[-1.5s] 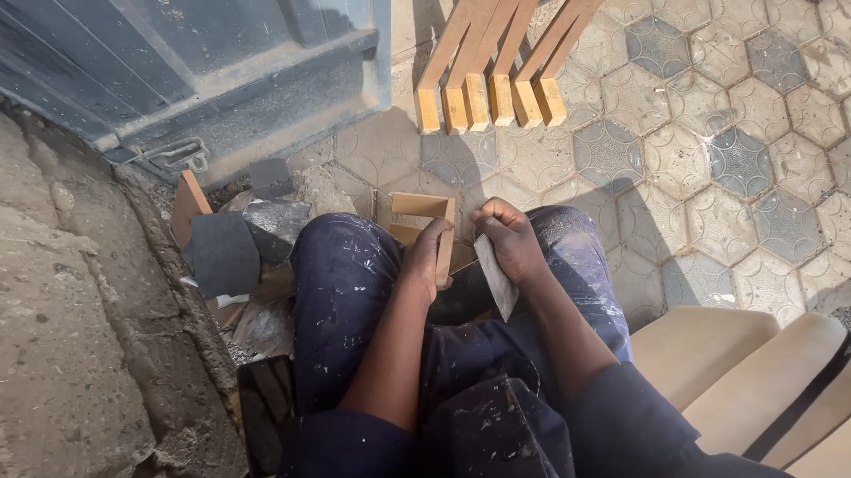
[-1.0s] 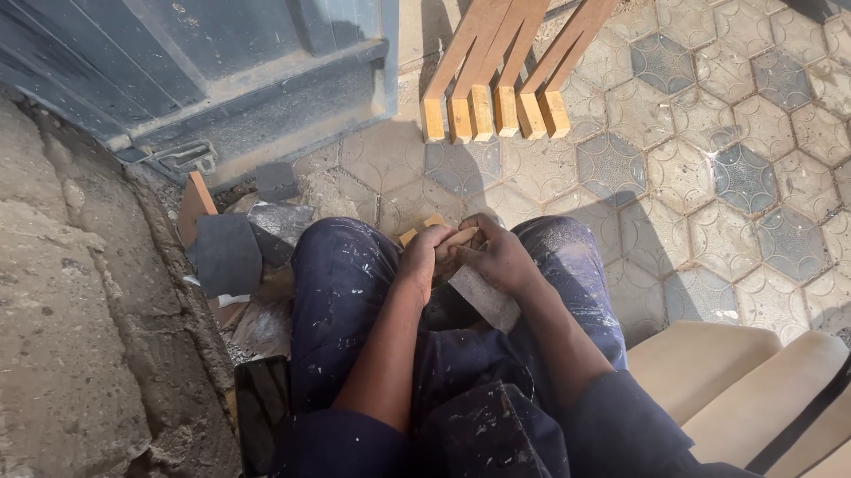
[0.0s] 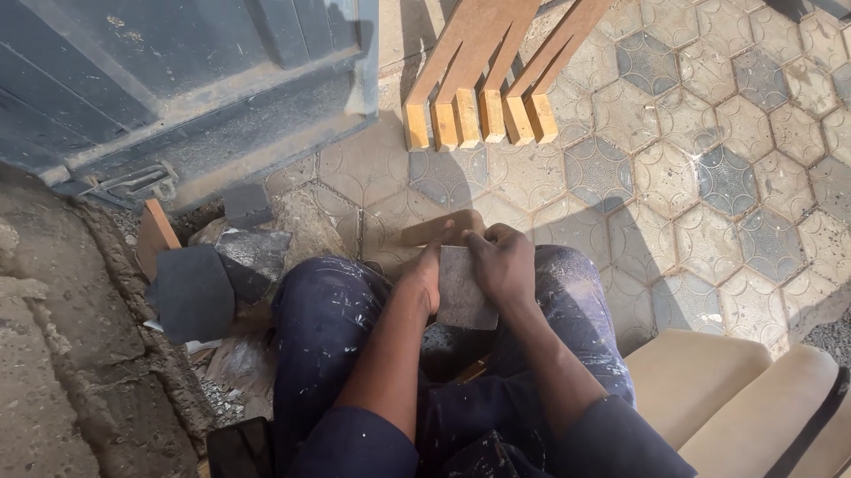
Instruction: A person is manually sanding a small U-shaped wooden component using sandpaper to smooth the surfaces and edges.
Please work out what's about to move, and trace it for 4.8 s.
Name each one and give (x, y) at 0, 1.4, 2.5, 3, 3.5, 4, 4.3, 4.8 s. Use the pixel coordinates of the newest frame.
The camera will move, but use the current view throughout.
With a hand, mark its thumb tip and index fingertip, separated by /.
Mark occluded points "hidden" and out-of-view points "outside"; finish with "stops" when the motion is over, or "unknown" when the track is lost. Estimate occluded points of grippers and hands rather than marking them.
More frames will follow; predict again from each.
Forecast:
U-shaped wooden component: (444, 231) (430, 214) (418, 204) stops
folded gray sandpaper: (465, 287) (494, 237) (462, 227) (457, 230) (455, 233) (457, 233) (459, 231) (467, 231)
left hand: (447, 213)/(444, 243) (435, 217)/(435, 213) (432, 217)/(434, 219) (430, 220)/(429, 223) (430, 218)/(426, 220) (427, 215)/(423, 216) (425, 216)/(423, 217) (432, 212)/(428, 217)
right hand: (470, 236)/(476, 246) (510, 218)/(509, 221) (447, 226)/(456, 206) (446, 232)/(469, 208) (443, 232)/(470, 218) (444, 239)/(464, 228) (452, 235)/(457, 223) (458, 218)/(470, 212)

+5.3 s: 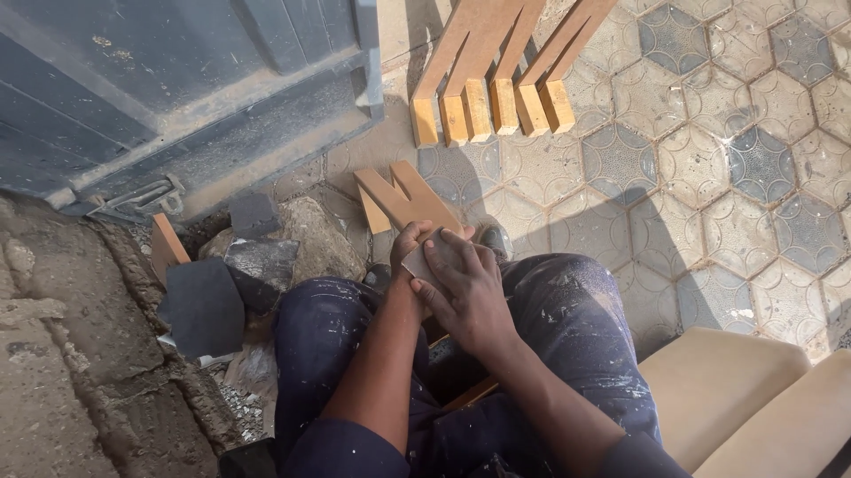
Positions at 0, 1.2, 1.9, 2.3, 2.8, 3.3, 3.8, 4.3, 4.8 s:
folded gray sandpaper: (420, 263) (481, 247) (461, 253) (456, 245) (461, 252) (457, 250) (503, 233) (469, 244) (458, 240)
left hand: (429, 221)/(425, 227) (426, 213)/(434, 212) (427, 217)/(428, 222) (432, 224)/(429, 231) (426, 224)/(426, 230) (423, 206)/(427, 209) (429, 214)/(432, 215) (439, 216)/(435, 219) (436, 222)/(433, 232)
right hand: (409, 286)/(423, 241) (489, 216)/(477, 223) (459, 234)/(469, 219) (442, 253)/(461, 235) (456, 239)/(468, 228) (450, 238)/(461, 222) (514, 207)/(502, 205) (479, 211)/(482, 203) (481, 215)/(478, 218)

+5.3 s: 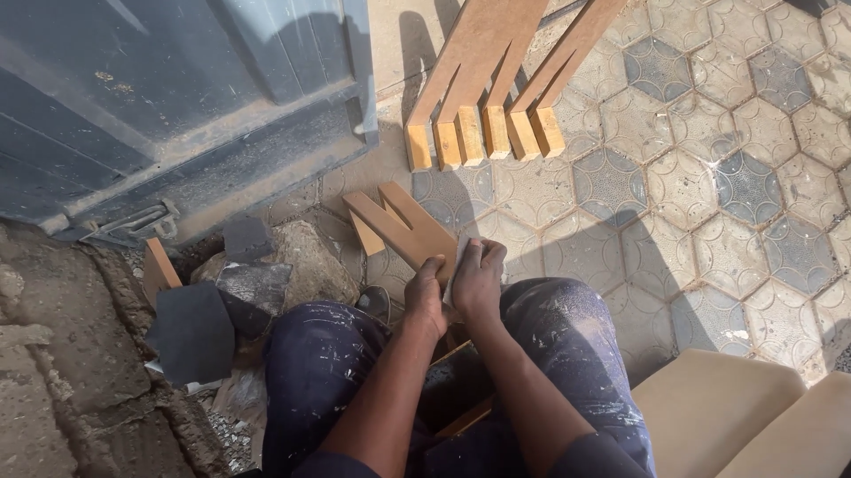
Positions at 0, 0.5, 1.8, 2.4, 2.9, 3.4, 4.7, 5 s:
folded gray sandpaper: (457, 266) (476, 265) (509, 280) (507, 295) (497, 285) (468, 286) (470, 282) (455, 298)
left hand: (440, 256)/(439, 265) (435, 259)/(434, 263) (432, 248)/(432, 257) (439, 245)/(441, 255) (441, 247)/(441, 259) (446, 246)/(439, 265) stops
right hand: (478, 239)/(481, 242) (494, 237)/(493, 249) (507, 216)/(503, 239) (499, 248)/(491, 267) (491, 243)/(502, 244) (488, 255)/(479, 266) (495, 247)/(497, 254) (476, 253)/(483, 261)

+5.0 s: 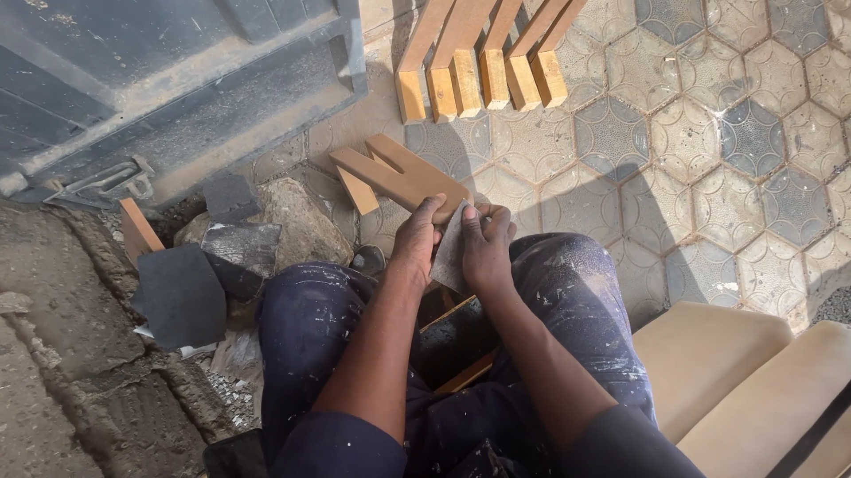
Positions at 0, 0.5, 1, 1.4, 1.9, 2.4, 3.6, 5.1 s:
folded gray sandpaper: (451, 251) (474, 241) (469, 244) (487, 212) (456, 220) (494, 210) (459, 222) (475, 199)
left hand: (442, 189)/(436, 214) (439, 197)/(429, 218) (438, 192)/(432, 213) (421, 186)/(430, 211) (425, 192)/(432, 212) (429, 187)/(429, 213) (437, 195)/(431, 221) (434, 193)/(431, 217)
right hand: (473, 203)/(479, 213) (483, 194)/(483, 213) (474, 187)/(475, 208) (467, 209)/(486, 193) (439, 238)/(455, 202) (480, 207)/(504, 207) (441, 247)/(467, 218) (451, 221)/(471, 204)

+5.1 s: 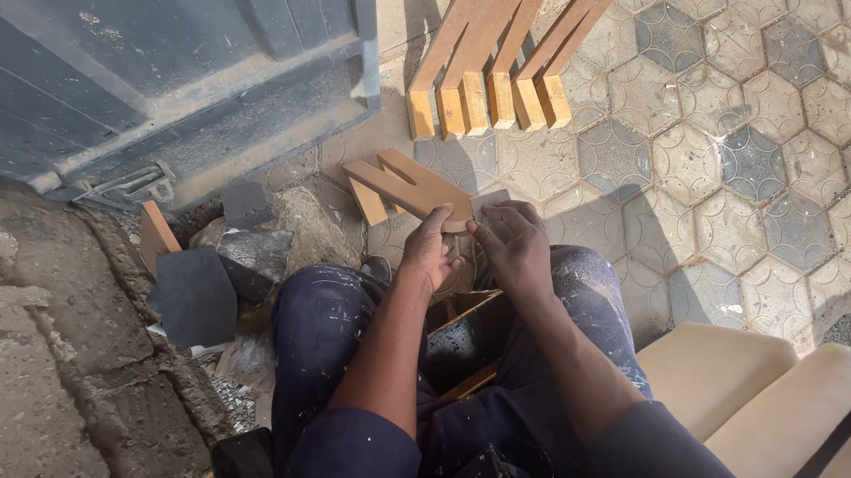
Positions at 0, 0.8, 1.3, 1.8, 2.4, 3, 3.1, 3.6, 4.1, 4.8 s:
U-shaped wooden component: (411, 190) (411, 193) (413, 191) (411, 190) (412, 195) (410, 191) (412, 193) (415, 193) (413, 198) (424, 205)
folded gray sandpaper: (489, 208) (474, 236) (470, 238) (487, 209) (505, 226) (485, 218) (464, 230) (498, 234) (491, 242) (455, 254)
left hand: (449, 203)/(445, 226) (463, 211)/(464, 226) (459, 210)/(458, 228) (458, 202)/(451, 226) (451, 203)/(459, 228) (447, 209)/(465, 227) (445, 207)/(451, 228) (450, 206)/(449, 224) (425, 203)/(438, 216) (408, 207)/(443, 209)
right hand: (466, 228)/(485, 213) (478, 211)/(495, 221) (467, 215)/(490, 216) (478, 205)/(493, 211) (510, 190)/(518, 200) (467, 220)/(486, 207) (449, 251)/(464, 221) (515, 191)/(488, 206) (479, 222)/(476, 221) (449, 272)/(461, 243)

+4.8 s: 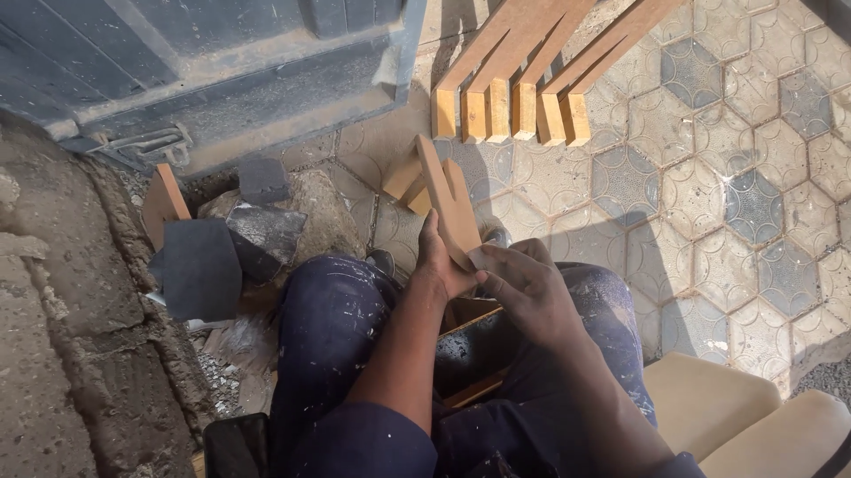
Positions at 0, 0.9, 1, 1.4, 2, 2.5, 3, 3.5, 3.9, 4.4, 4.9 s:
U-shaped wooden component: (445, 203) (445, 198) (443, 198) (442, 197) (441, 193) (459, 201) (445, 233) (434, 237) (438, 237) (442, 231) (459, 244)
folded gray sandpaper: (483, 258) (468, 251) (484, 256) (479, 247) (450, 230) (470, 244) (483, 264) (480, 236) (480, 255) (476, 264) (485, 245)
left hand: (431, 204)/(464, 211) (424, 206)/(451, 210) (420, 205)/(451, 209) (422, 206)/(458, 206) (442, 222)/(465, 220) (454, 219)/(479, 222) (452, 206)/(466, 243) (459, 208)/(477, 238) (464, 212)/(475, 226) (453, 207)/(462, 229) (474, 214)/(481, 256)
right hand: (476, 275)/(487, 247) (455, 269)/(469, 242) (470, 273)/(486, 250) (469, 259)/(483, 237) (444, 225)/(459, 219) (453, 242)/(475, 226) (475, 235)/(463, 225) (469, 238)/(489, 222) (472, 266)/(486, 245) (477, 246)/(476, 236) (485, 219)/(478, 223)

